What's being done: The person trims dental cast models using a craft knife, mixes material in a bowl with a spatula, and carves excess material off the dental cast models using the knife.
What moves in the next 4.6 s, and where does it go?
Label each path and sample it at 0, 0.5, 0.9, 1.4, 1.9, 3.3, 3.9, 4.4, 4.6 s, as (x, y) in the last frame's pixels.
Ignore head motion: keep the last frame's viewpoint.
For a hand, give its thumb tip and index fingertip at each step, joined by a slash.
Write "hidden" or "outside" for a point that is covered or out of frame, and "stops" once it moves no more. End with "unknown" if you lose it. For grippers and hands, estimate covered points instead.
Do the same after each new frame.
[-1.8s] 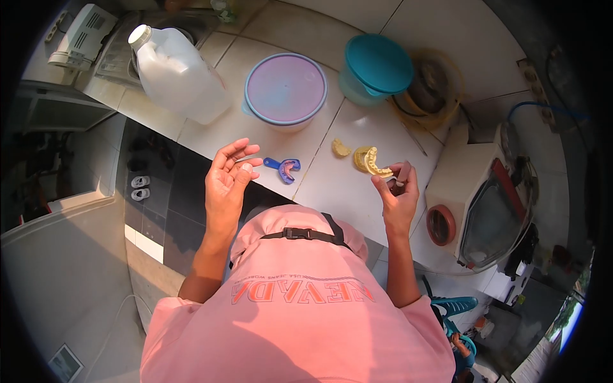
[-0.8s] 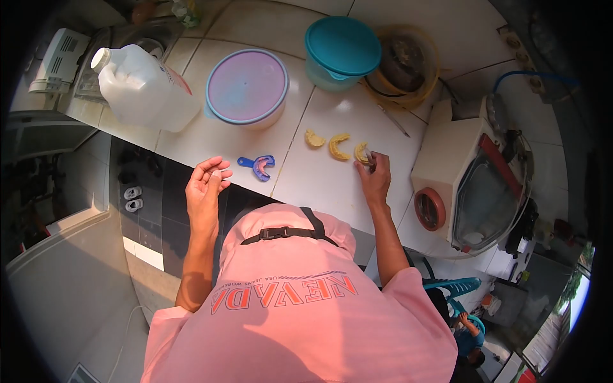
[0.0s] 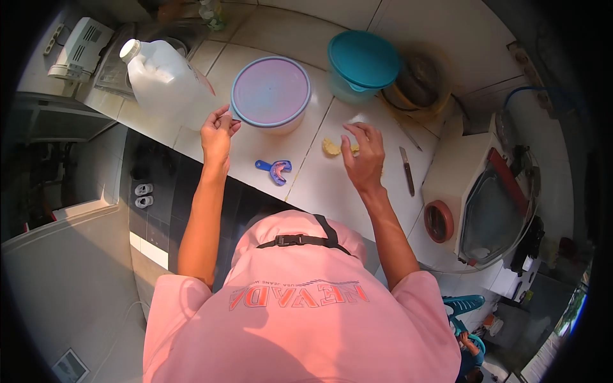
yellow dental cast: (375, 164) (375, 164) (375, 164) (375, 164) (376, 162) (347, 196) (342, 199) (339, 203) (340, 205)
round purple lid: (271, 91) (280, 97) (277, 53) (366, 60) stops
left hand: (227, 113)/(230, 109) (252, 134)/(250, 121) (259, 124)/(250, 119) (259, 125)/(249, 119) (257, 127)/(243, 121) (341, 219)/(340, 174) (344, 224)/(336, 174) (341, 228)/(329, 182) (338, 231)/(327, 185)
right hand: (346, 139)/(348, 127) (264, 135)/(260, 111) (288, 71)/(286, 57) (365, 88)/(357, 73) (380, 171)/(385, 163) (341, 220)/(349, 192) (344, 219)/(350, 188) (341, 222)/(347, 191) (341, 224)/(348, 193)

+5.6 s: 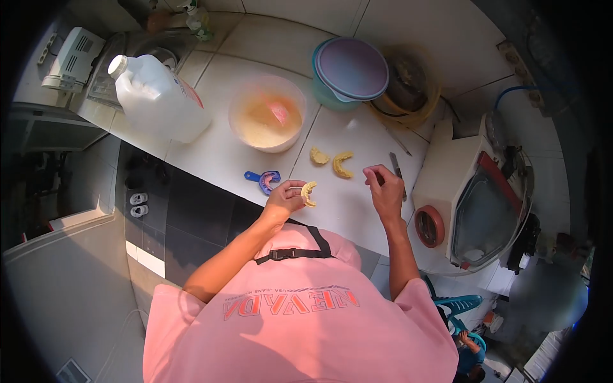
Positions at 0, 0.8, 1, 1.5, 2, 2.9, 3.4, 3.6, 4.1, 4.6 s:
large white plastic jug: (161, 100) (161, 100) (161, 100) (161, 100) (161, 101) (184, 58) (198, 35) stops
light blue spatula: hidden hidden hidden outside outside outside (260, 120) (259, 124) (254, 121) (232, 104)
left hand: (306, 200)/(305, 185) (306, 193)/(308, 181) (292, 205)/(298, 188) (170, 173)/(181, 172) (176, 139)/(150, 118) (205, 95)/(173, 82) (215, 83)/(183, 64) (182, 110)/(188, 113) (171, 130)/(181, 132) (158, 83)/(193, 77)
right hand: (368, 173)/(368, 172) (234, 55)/(236, 52) (204, 13)/(208, 13) outside outside outside (266, 121)/(266, 116) (269, 125)/(264, 122) (264, 124)/(262, 124) (240, 109)/(237, 98)

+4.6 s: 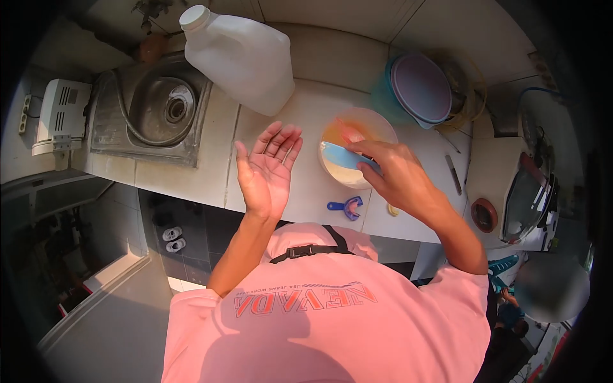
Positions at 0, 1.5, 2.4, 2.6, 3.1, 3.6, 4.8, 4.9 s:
light blue spatula: (352, 160) (174, 102) (115, 177) (120, 183) (134, 192) (139, 190) (223, 183) (241, 186)
left hand: (235, 140)/(278, 124) (115, 190)/(122, 169) (95, 183)/(105, 152) (98, 181)/(108, 149) (101, 189)/(116, 150) (101, 187)/(112, 149) (218, 181)/(235, 176) (238, 179)/(252, 176)
right hand: (367, 167)/(356, 153) (178, 104)/(178, 97) (125, 174)/(109, 174) (132, 183)/(114, 181) (144, 197)/(131, 184) (156, 195)/(133, 189) (228, 200)/(227, 173) (246, 209)/(245, 181)

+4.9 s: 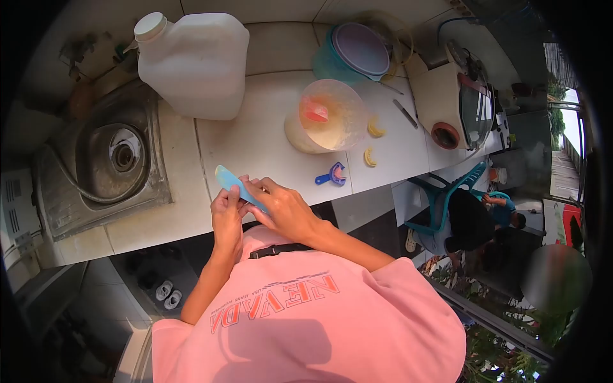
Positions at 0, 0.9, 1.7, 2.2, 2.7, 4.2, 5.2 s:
yellow dental cast: (369, 157) (369, 157) (369, 157) (369, 157) (369, 157) (369, 157) (384, 159)
light blue spatula: (241, 191) (405, 182) (431, 178) (432, 180) (415, 179) (346, 194) (306, 177)
slim metal craft knife: (392, 88) (419, 86) (442, 164) (441, 166) (450, 159) (451, 148) (413, 169)
left hand: (234, 185)/(244, 179) (393, 163)/(383, 153) (419, 167)/(414, 156) (419, 169)/(413, 157) (401, 166)/(390, 152) (329, 184)/(322, 177) (296, 177)/(286, 176)
right hand: (258, 209)/(247, 181) (418, 95)/(421, 95) (427, 162)/(435, 152) (423, 164)/(435, 153) (436, 163)/(444, 151) (446, 148)/(446, 137) (396, 171)/(401, 162)

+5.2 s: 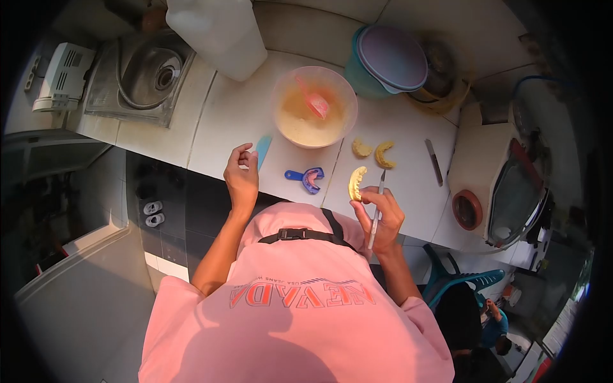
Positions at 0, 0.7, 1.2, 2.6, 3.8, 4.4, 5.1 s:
yellow dental cast: (356, 183) (199, 185) (188, 192) (169, 212) (176, 224) (169, 229) (184, 210)
slim metal craft knife: (376, 210) (325, 207) (325, 253) (311, 260) (313, 244) (319, 219) (374, 216)
left hand: (255, 153)/(247, 147) (241, 201)/(222, 128) (237, 212)/(212, 133) (243, 240)/(193, 148) (237, 248)/(202, 150) (254, 247)/(184, 153) (250, 228)/(201, 138)
right hand: (356, 201)/(365, 193) (336, 241)/(300, 164) (289, 225)/(293, 215) (273, 241)/(291, 236) (275, 213)/(256, 202) (262, 223)/(261, 171) (347, 188)/(363, 171)

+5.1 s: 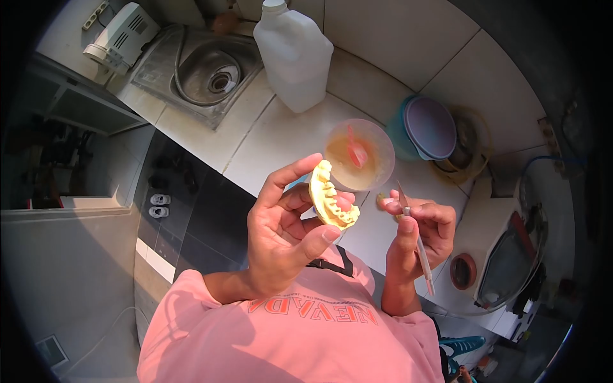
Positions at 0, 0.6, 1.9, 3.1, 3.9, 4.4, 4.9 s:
yellow dental cast: (328, 198) (322, 199) (287, 179) (271, 162) (264, 182) stops
slim metal craft knife: (417, 239) (395, 248) (314, 194) (320, 204) (308, 235) (307, 240) (334, 233)
left hand: (336, 230)/(311, 154) (334, 232)/(307, 160) (285, 181)/(284, 172) (276, 174)/(263, 140) (274, 204)/(250, 154) stops
right hand: (406, 217)/(413, 210) (376, 229)/(389, 222) (305, 179)/(310, 176) (298, 192)/(306, 179) (285, 217)/(297, 206) (290, 219)/(295, 210) (306, 221)/(319, 201)

